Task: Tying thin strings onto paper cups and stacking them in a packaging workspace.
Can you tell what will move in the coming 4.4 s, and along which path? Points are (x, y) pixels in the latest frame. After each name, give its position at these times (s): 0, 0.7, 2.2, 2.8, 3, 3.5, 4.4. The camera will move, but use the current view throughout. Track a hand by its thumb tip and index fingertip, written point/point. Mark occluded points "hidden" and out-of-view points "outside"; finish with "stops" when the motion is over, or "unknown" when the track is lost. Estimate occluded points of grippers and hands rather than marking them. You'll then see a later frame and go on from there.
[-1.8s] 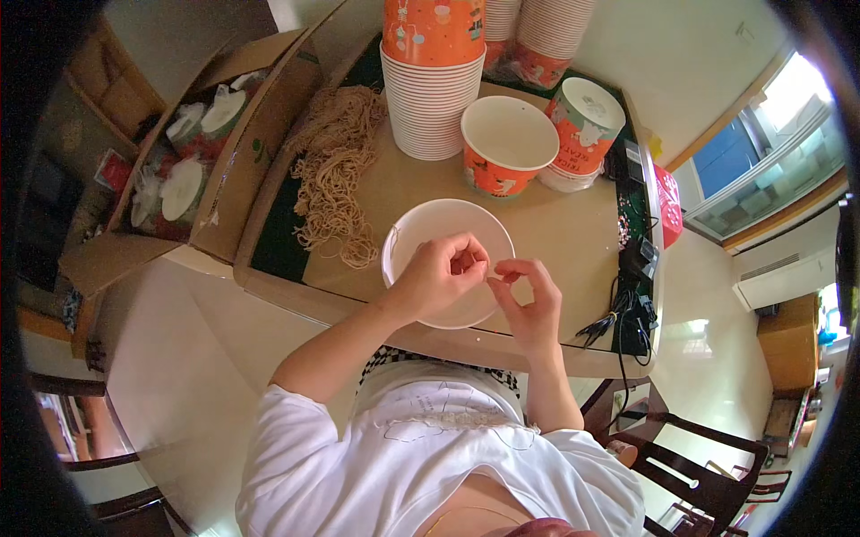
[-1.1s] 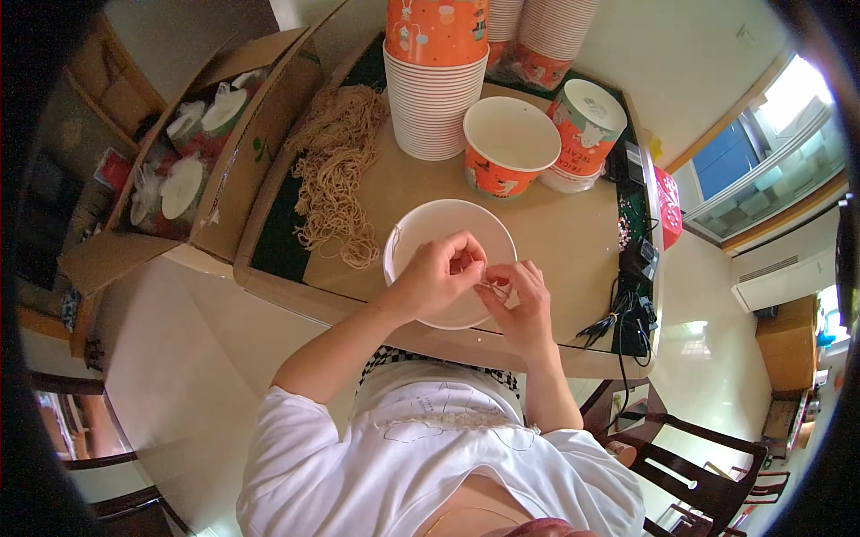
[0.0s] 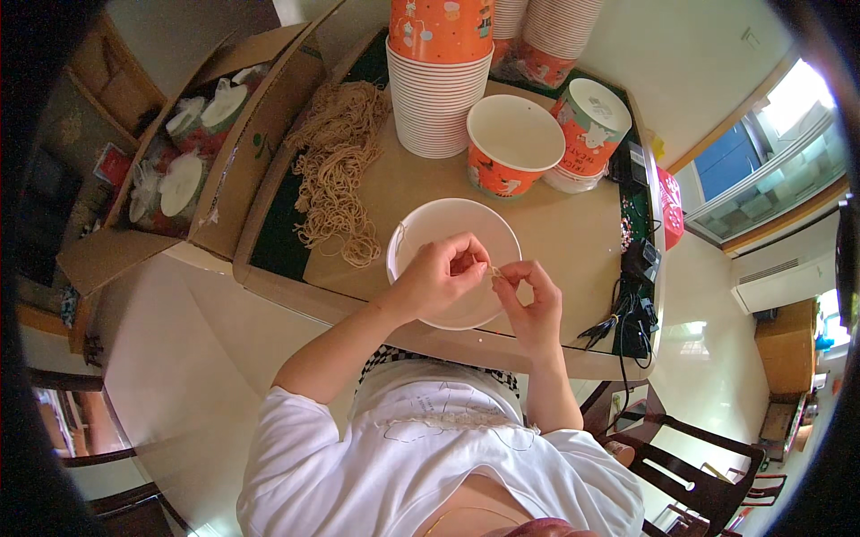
orange and green paper cup: (453, 255) (455, 255) (455, 260) (459, 264) (462, 266) (466, 270) (469, 268)
left hand: (484, 268)/(481, 267) (486, 267)/(485, 267) (490, 264)/(488, 263) (488, 261)/(485, 261) (491, 264)/(488, 263) (493, 250)/(490, 256) (498, 259)/(492, 262)

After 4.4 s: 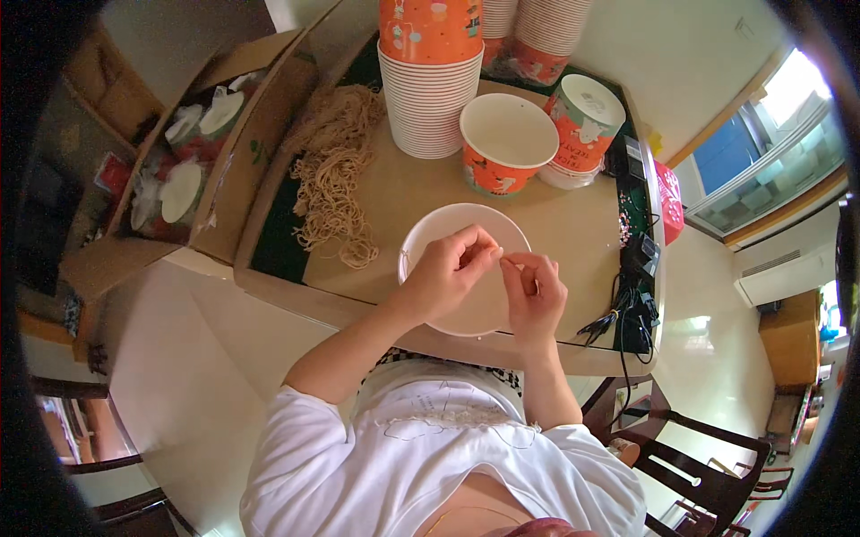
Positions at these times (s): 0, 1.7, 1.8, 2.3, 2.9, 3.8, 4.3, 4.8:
orange and green paper cup: (465, 266) (470, 270) (469, 269) (470, 271) (561, 213) (673, 127) (604, 92) (586, 104)
thin beige string: (501, 256) (502, 233) (522, 235) (527, 238) hidden hidden hidden hidden
left hand: (494, 256)/(488, 259) (425, 210)/(428, 215) (427, 215)/(431, 219) (432, 226)/(435, 233) (448, 276)/(444, 271) (443, 278)/(441, 278) (448, 284)/(445, 282) (448, 287)/(447, 283)
right hand: (504, 265)/(510, 261) (535, 241)/(535, 236) (534, 238)/(534, 235) (528, 243)/(529, 245) (614, 218)/(628, 211) (708, 130)/(713, 112) (603, 106)/(594, 86) (621, 84)/(622, 72)

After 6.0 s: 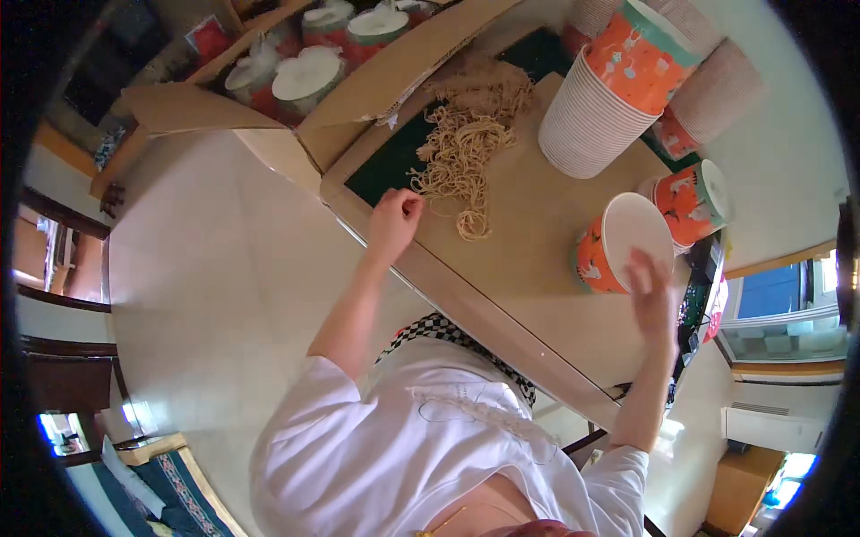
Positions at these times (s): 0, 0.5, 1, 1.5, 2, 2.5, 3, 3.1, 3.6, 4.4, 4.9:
thin beige string: hidden hidden hidden hidden (527, 136) (550, 224) (566, 275) (568, 277) (599, 293) (616, 308) (635, 313)
left hand: (417, 205)/(415, 201) (403, 179)/(405, 178) (427, 135)/(424, 135) (571, 209)/(565, 201) (596, 49)/(600, 45) (550, 191)/(548, 186) (564, 269)/(555, 267) (566, 274)/(557, 275) (602, 289)/(585, 297) (620, 300)/(610, 300) (635, 304)/(642, 291)
right hand: (633, 270)/(638, 247) (703, 216)/(707, 188) (725, 235)/(733, 211) (611, 260)/(633, 217) (489, 208)/(476, 192) (567, 273)/(558, 250) (571, 284)/(574, 280) (573, 288)/(575, 286) (597, 302)/(602, 297) (615, 313)/(616, 310) (635, 318)/(636, 320)

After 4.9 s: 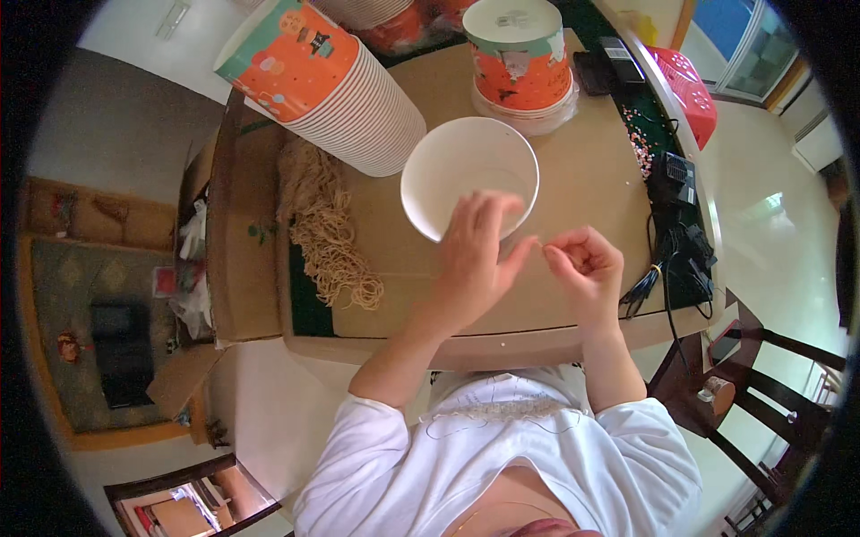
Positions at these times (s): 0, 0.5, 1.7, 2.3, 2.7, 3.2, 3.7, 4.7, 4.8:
orange and green paper cup: (470, 181) (453, 217) (431, 217) (428, 209) (425, 221) stops
thin beige string: (539, 244) (532, 222) (480, 284) (468, 264) (439, 297) (437, 320) (443, 331) (440, 319) (441, 319)
left hand: (523, 240)/(515, 222) (514, 260)/(500, 222) (478, 250)/(483, 221) (464, 207)/(465, 208) (462, 205)/(468, 205) (475, 218)/(468, 209) (491, 226)/(480, 226) (502, 225)/(494, 226) (500, 223)/(493, 218)
right hand: (543, 250)/(547, 249) (538, 229)/(539, 224) (493, 233)/(495, 220) (508, 259)/(507, 240) (449, 342)/(435, 334) (485, 186)/(480, 178) (487, 188)/(485, 190) stops

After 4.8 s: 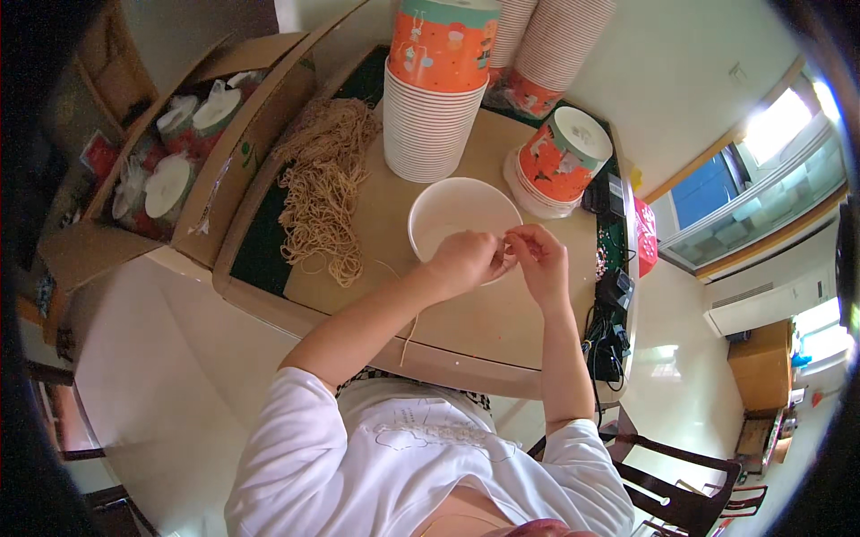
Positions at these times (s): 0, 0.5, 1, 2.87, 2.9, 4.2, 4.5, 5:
orange and green paper cup: (465, 231) (465, 231) (465, 231) (465, 231) (465, 231) (480, 241) stops
left hand: (503, 263)/(495, 257) (497, 248)/(492, 239) (508, 263)/(498, 256) (509, 262)/(497, 265) (509, 263)/(497, 266) (509, 280)/(499, 276) (507, 275)/(503, 270) (514, 276)/(501, 280)
right hand: (514, 237)/(510, 235) (506, 249)/(502, 234) (507, 242)/(504, 234) (504, 240)/(500, 235) (504, 240)/(500, 235) (531, 278)/(527, 274) (524, 258)/(519, 254) (519, 244)/(515, 237)

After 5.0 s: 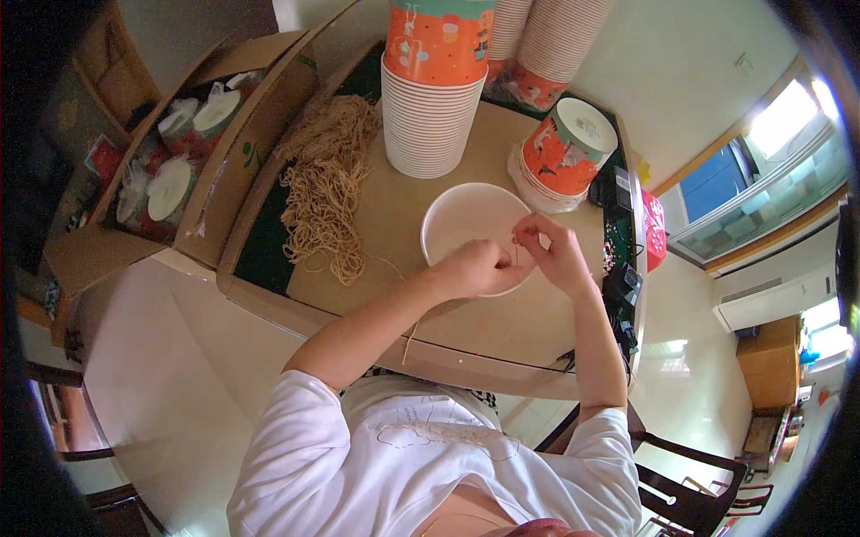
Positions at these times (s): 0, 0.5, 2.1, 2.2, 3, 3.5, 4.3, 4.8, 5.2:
orange and green paper cup: (478, 239) (480, 241) (467, 237) (468, 237) (470, 225) (483, 210) (465, 249) (468, 244) (469, 242)
thin beige string: (414, 328) (415, 325) (418, 316) (418, 317) (430, 313) (432, 309) (431, 317) (432, 323) (436, 329)
left hand: (518, 272)/(505, 277) (526, 265)/(529, 267) (524, 261)/(508, 253) (522, 264)/(507, 254) (486, 267)/(487, 263) (463, 261)/(471, 261) (481, 270)/(484, 268) (477, 279)/(479, 271) (487, 284)/(491, 285)
right hand: (522, 239)/(518, 233) (536, 244)/(539, 239) (536, 240)/(536, 234) (535, 239)/(536, 233) (521, 238)/(522, 232) (515, 243)/(516, 239) (508, 264)/(508, 256) (520, 275)/(520, 268) (507, 277)/(504, 254)

